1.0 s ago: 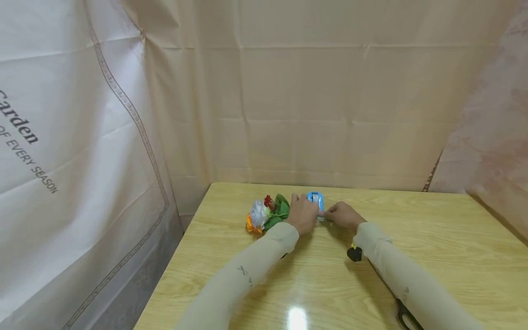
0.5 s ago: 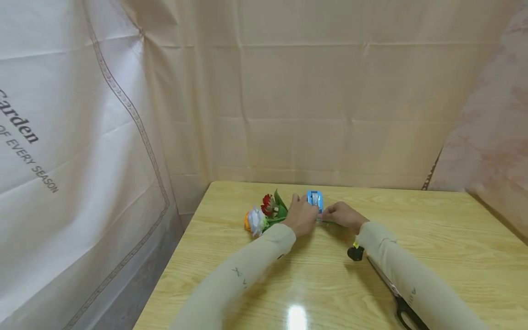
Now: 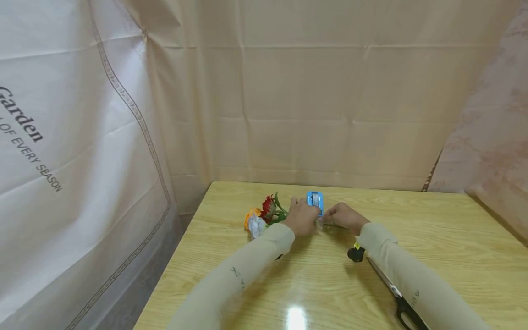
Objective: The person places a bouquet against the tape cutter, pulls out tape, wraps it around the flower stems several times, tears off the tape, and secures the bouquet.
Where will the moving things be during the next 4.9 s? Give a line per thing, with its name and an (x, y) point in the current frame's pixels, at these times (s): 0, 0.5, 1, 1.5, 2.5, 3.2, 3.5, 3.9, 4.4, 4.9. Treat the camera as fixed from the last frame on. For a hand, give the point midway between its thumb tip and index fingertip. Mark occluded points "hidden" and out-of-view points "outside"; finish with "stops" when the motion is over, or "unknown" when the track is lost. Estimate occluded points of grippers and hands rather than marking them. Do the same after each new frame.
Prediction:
artificial flower bouquet: (276, 214) (276, 215) (280, 212) (280, 210) (287, 199) (316, 185) (322, 185) (331, 186) (337, 187) (342, 186)
left hand: (320, 223) (316, 226) (318, 225) (318, 223) (322, 222) (306, 222) (306, 222) (307, 219) (309, 219) (311, 215)
right hand: (322, 222) (319, 223) (320, 224) (322, 226) (324, 225) (341, 215) (347, 215) (357, 217) (362, 218) (367, 216)

